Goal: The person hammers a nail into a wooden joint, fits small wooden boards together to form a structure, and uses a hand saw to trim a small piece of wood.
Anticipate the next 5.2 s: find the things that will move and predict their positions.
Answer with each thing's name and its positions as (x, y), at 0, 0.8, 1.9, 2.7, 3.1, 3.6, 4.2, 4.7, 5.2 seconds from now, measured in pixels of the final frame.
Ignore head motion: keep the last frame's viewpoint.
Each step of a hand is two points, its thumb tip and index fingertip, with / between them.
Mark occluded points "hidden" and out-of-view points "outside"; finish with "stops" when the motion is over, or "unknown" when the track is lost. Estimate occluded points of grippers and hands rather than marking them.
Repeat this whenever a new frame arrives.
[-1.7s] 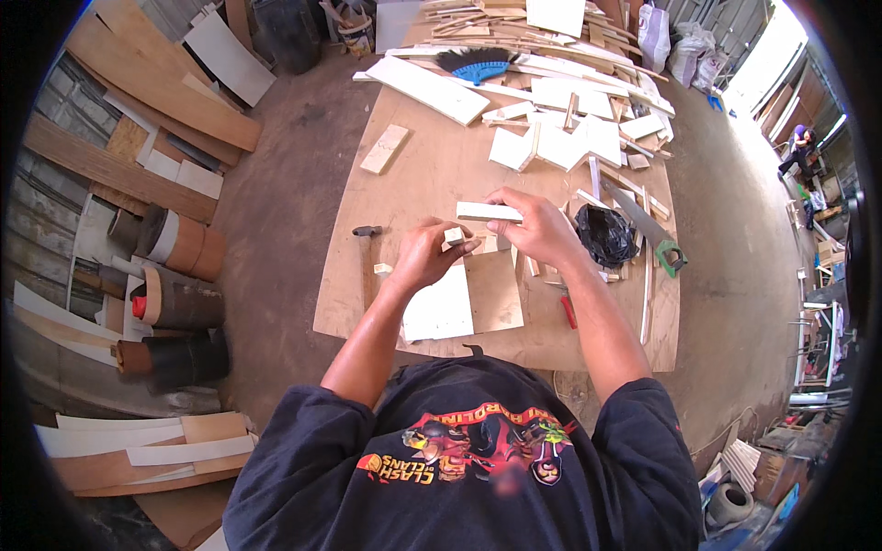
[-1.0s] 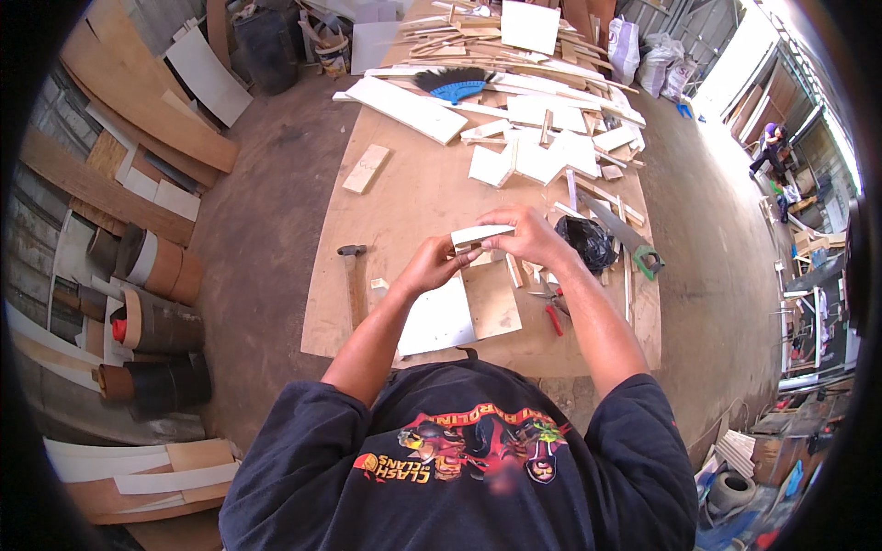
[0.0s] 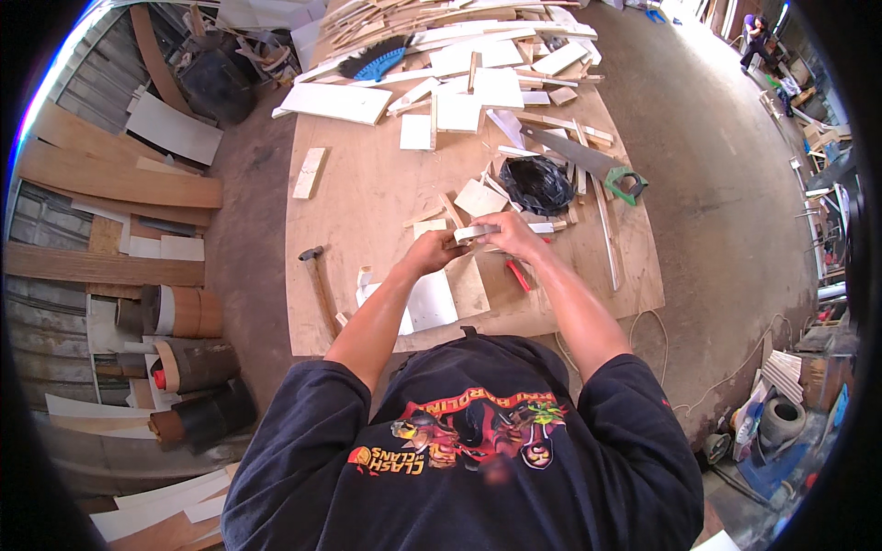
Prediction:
small white-edged wooden board: (475, 233) (482, 242) (488, 242) (469, 235) (413, 227) (352, 235) (297, 247) (286, 273) (272, 291)
stepped white and plywood structure: (446, 292) (450, 293) (456, 288) (445, 290) (409, 292) (365, 300) (332, 296) (331, 284) (326, 269)
left hand: (467, 251)/(463, 243) (473, 255)/(463, 249) (476, 252)/(474, 238) (451, 251)/(451, 233) (395, 249)/(388, 231) (340, 258)/(335, 244) (297, 268)/(291, 257) (276, 291)/(265, 282) (270, 293)/(261, 289)
right hand: (484, 241)/(474, 226) (490, 248)/(480, 238) (498, 246)/(492, 234) (490, 236)/(483, 230) (440, 226)/(436, 221) (379, 233)/(379, 222) (315, 237)/(309, 219) (315, 220)/(317, 207) (308, 215)/(301, 200)

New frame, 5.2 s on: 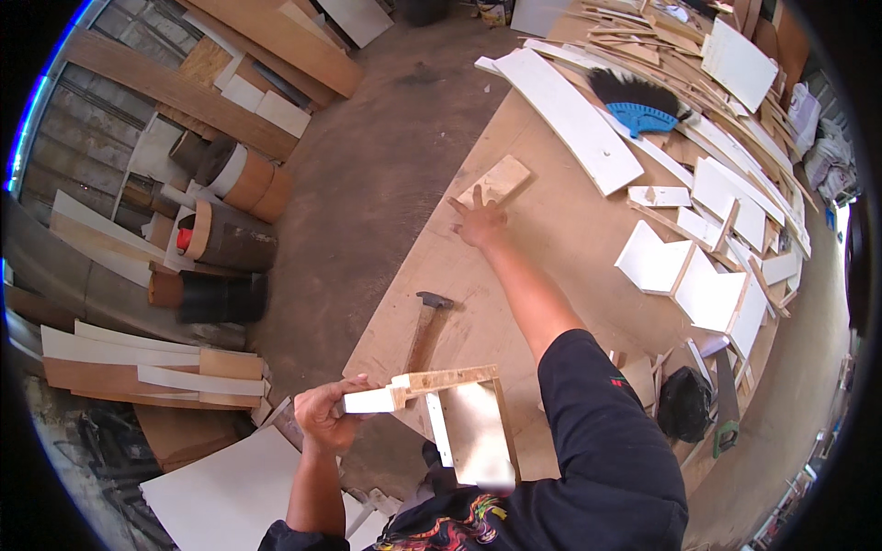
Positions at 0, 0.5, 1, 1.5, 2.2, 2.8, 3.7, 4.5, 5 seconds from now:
small white-edged wooden board: (375, 399) (393, 396) (481, 392) (530, 425) (575, 433) (580, 439) (608, 435) (603, 430) (602, 431)
stepped white and plywood structure: (466, 427) (469, 436) (479, 461) (489, 480) (522, 482) (528, 485) (527, 471) (527, 477) (527, 480)
rectangular bare wood block: (493, 186) (528, 274) (584, 375) (577, 427) (580, 409) (579, 400) hidden hidden hidden
left hand: (370, 396)/(361, 389) (379, 396)/(375, 380) (441, 403)/(440, 385) (496, 432)/(499, 414) (539, 442)/(544, 430) (549, 448)/(555, 434) (575, 438)/(582, 415) (570, 441)/(583, 417) (568, 441)/(583, 422)
right hand: (454, 230)/(454, 201) (522, 311)/(543, 279) (547, 405)/(588, 368) (529, 447)/(569, 425) (528, 452)/(559, 417) (520, 439)/(546, 407) (619, 455)/(633, 439) (611, 447)/(626, 428) (612, 444)/(623, 427)

